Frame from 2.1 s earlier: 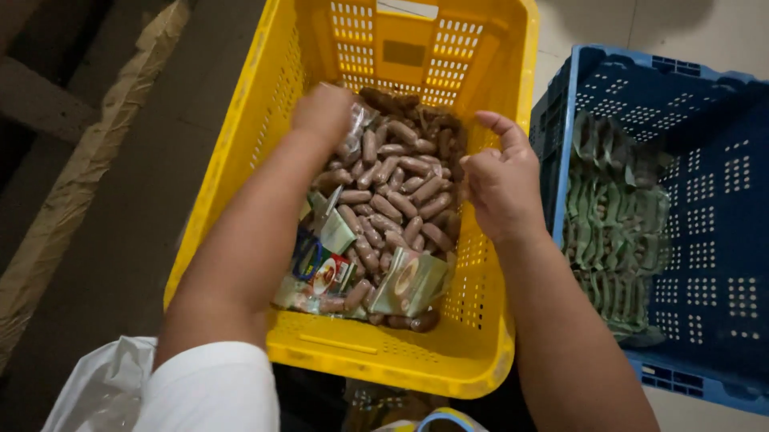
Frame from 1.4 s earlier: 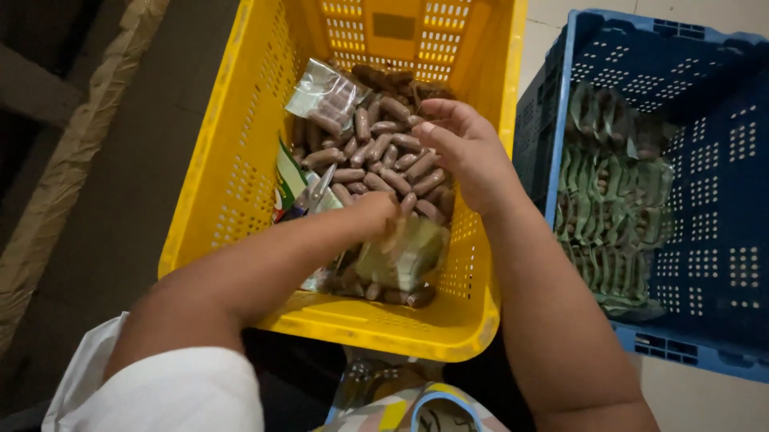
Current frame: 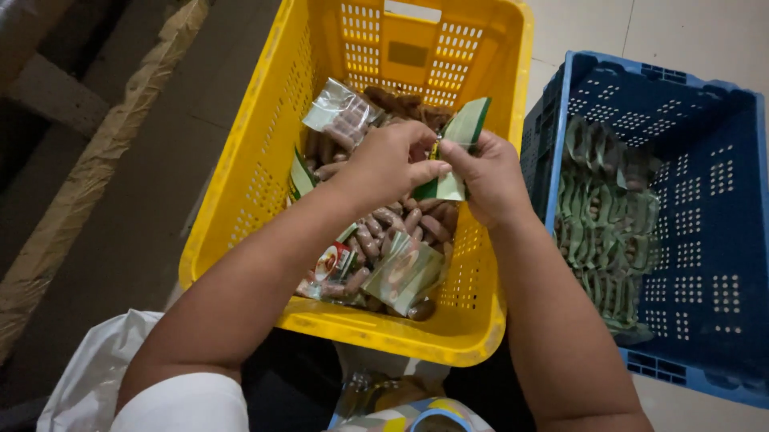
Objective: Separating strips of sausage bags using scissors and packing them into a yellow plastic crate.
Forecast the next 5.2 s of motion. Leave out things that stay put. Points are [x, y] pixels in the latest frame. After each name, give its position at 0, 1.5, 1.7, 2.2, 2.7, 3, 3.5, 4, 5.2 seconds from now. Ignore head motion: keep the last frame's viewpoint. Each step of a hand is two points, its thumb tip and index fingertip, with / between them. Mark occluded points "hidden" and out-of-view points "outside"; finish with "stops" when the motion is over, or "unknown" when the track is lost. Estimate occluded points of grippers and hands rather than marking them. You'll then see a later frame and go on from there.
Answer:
green printed plastic sausage bag: [449, 154] [431, 129] [454, 135] [446, 138] [449, 140] [446, 148] [433, 147] [444, 134] [450, 117]
short brown sausage: hidden hidden hidden hidden hidden hidden hidden [430, 144] [439, 158]
left hand: [442, 172]/[434, 147] [415, 125]/[419, 126] [408, 140]/[399, 145] [399, 166]/[408, 139] [441, 172]/[437, 156] [431, 169]/[428, 169] [409, 151]/[405, 149] [412, 146]/[403, 146] [410, 198]/[412, 188]
right hand: [433, 141]/[441, 144] [479, 137]/[473, 118] [486, 140]/[475, 101] [466, 134]/[457, 100] [453, 129]/[443, 112] [454, 128]/[440, 116] [451, 134]/[448, 99] [459, 138]/[446, 135] [472, 124]/[452, 122]

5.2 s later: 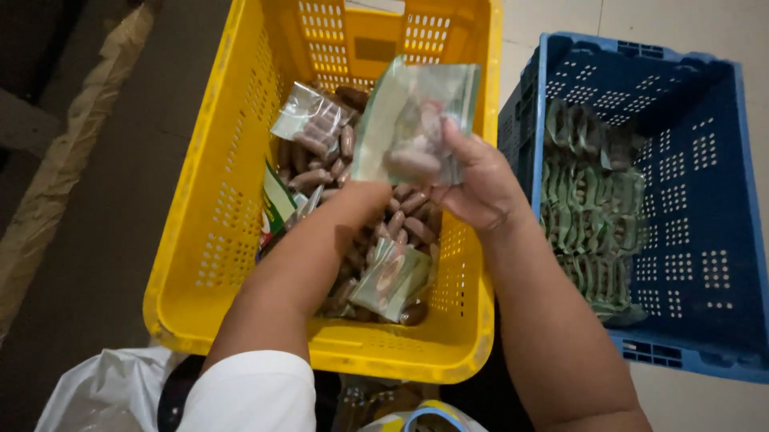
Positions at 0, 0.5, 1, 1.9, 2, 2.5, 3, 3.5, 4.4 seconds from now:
green printed plastic sausage bag: [416, 124] [425, 122] [422, 135] [437, 112] [434, 111] [436, 116] [430, 129] [454, 107] [440, 112]
short brown sausage: [415, 162] [414, 155] [412, 175] [418, 149] [419, 151] [418, 152] [407, 165] [435, 148] [429, 154]
short brown sausage: hidden [337, 107] [402, 150] [440, 130] [438, 132] [436, 135] [441, 133] [446, 132] [438, 136]
short brown sausage: hidden hidden hidden hidden hidden [352, 69] [410, 114] [458, 113] hidden
left hand: [392, 200]/[393, 190] [341, 140]/[346, 120] [396, 159]/[393, 151] [364, 207]/[361, 203] [370, 201]/[363, 204] [377, 88]/[372, 65] [411, 109]/[396, 115] [379, 107]/[371, 92] [387, 117]/[378, 111]
right hand: [445, 124]/[424, 122] [450, 113]/[427, 109] [432, 134]/[418, 125] [479, 99]/[428, 98] [479, 101]/[430, 99] [478, 99]/[428, 93] [464, 111]/[412, 99] [498, 97]/[458, 96] [479, 101]/[440, 102]

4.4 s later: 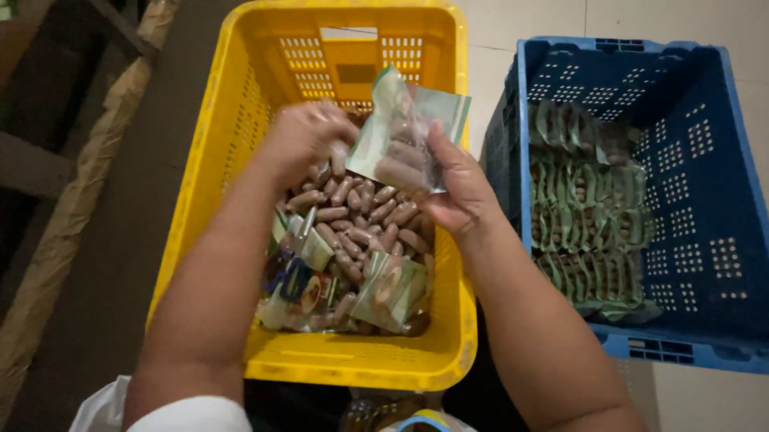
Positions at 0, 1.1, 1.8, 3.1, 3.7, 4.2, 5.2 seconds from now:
green printed plastic sausage bag: [406, 133] [341, 173] [408, 134] [395, 122] [351, 154] [369, 163] [301, 239]
short brown sausage: [400, 174] hidden [422, 172] [408, 168] [396, 187] [409, 197] hidden
short brown sausage: hidden hidden hidden hidden [361, 132] [391, 141] hidden
left hand: [358, 142]/[349, 138] [389, 141]/[380, 147] [412, 188]/[405, 195] [408, 185]/[406, 170] [361, 164]/[358, 132] [393, 137]/[384, 137] outside/[74, 418]
right hand: [440, 120]/[407, 124] [425, 127]/[403, 127] [469, 114]/[440, 116] [465, 108]/[430, 106] [422, 118]/[406, 117] [419, 134]/[407, 135] [392, 172]/[386, 134]

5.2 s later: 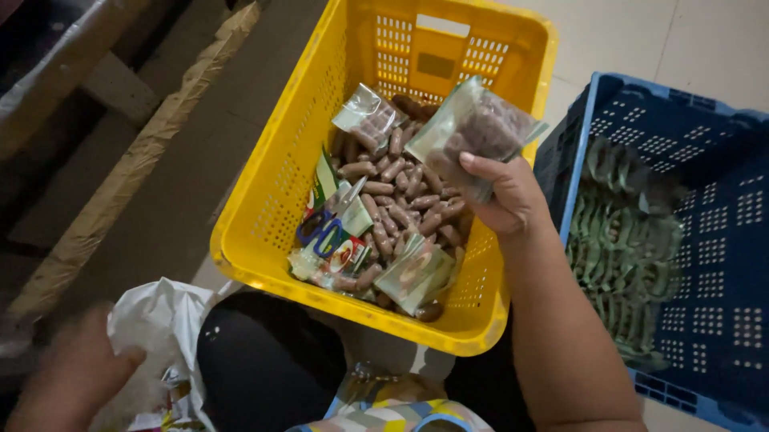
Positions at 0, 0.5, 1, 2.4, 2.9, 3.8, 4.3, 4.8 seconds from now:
green printed plastic sausage bag: [473, 137] [437, 141] [448, 126] [401, 99] [382, 104] stops
green printed plastic sausage bag: hidden hidden [320, 168] hidden hidden [453, 121] [453, 149] [455, 127]
left hand: [143, 346]/[116, 303] [434, 132]/[429, 89] [445, 87]/[457, 98] [375, 108]/[377, 102] [351, 196]/[341, 185] [435, 153]/[442, 136] [433, 147]/[438, 137] [443, 124]/[445, 129]
right hand: [466, 152]/[466, 118] [484, 143]/[471, 129] [481, 143]/[476, 137] [514, 119]/[511, 113] [484, 127]/[480, 120] [455, 143]/[438, 131] [443, 151]/[447, 147] [487, 120]/[486, 137]

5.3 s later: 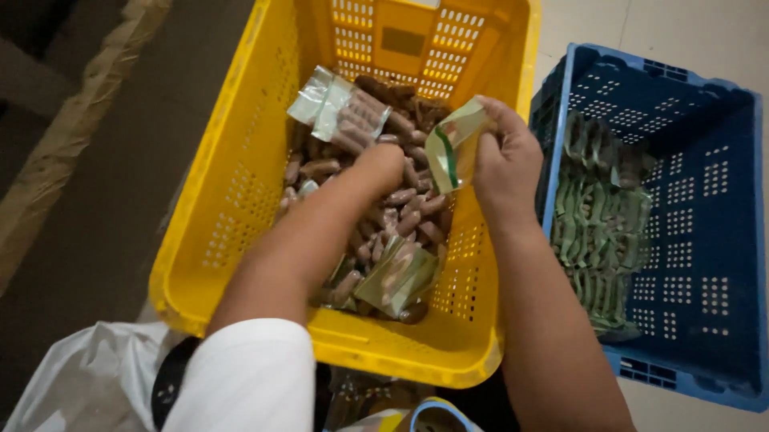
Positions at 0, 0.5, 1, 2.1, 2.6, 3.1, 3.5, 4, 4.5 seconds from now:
green printed plastic sausage bag: [455, 144] [447, 153] [439, 170] [439, 132] [459, 128] [473, 125] [465, 113] [468, 125] [445, 133]
left hand: [409, 178]/[405, 183] [391, 150]/[385, 147] [420, 182]/[420, 168] [403, 152]/[404, 154] [431, 162]/[411, 167] [429, 147]/[408, 153] [365, 136]/[372, 132] [385, 227]/[380, 213] [384, 139]/[385, 121]
right hand: [493, 133]/[481, 96] [482, 135]/[462, 98] [444, 135]/[438, 115] [473, 128]/[437, 130] [460, 136]/[451, 121] [468, 133]/[456, 122] [478, 126]/[469, 115] [482, 131]/[468, 113] [487, 119]/[443, 112]

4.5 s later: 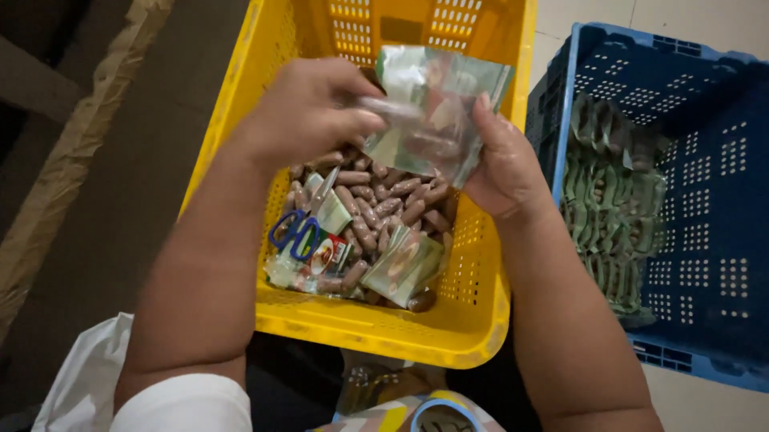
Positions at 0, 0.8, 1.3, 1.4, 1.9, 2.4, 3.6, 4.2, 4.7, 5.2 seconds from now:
green printed plastic sausage bag: [439, 114] [463, 114] [471, 114] [469, 116] [476, 101] [464, 109] [486, 111] [478, 104] [470, 113] [433, 120]
left hand: [377, 123]/[378, 105] [430, 136]/[419, 141] [420, 120]/[422, 107] [421, 112]/[416, 97] [426, 130]/[427, 132] [399, 195]/[397, 188] [462, 84]/[439, 81] [454, 102]/[448, 113] [405, 127]/[403, 119] [379, 134]/[379, 106]
right hand: [479, 98]/[436, 94] [466, 112]/[450, 107] [463, 116]/[446, 111] [463, 120]/[448, 107] [526, 88]/[475, 73] [523, 91]/[474, 82] [506, 96]/[472, 88] [531, 90]/[483, 79] [535, 88]/[477, 81] [439, 112]/[438, 98]

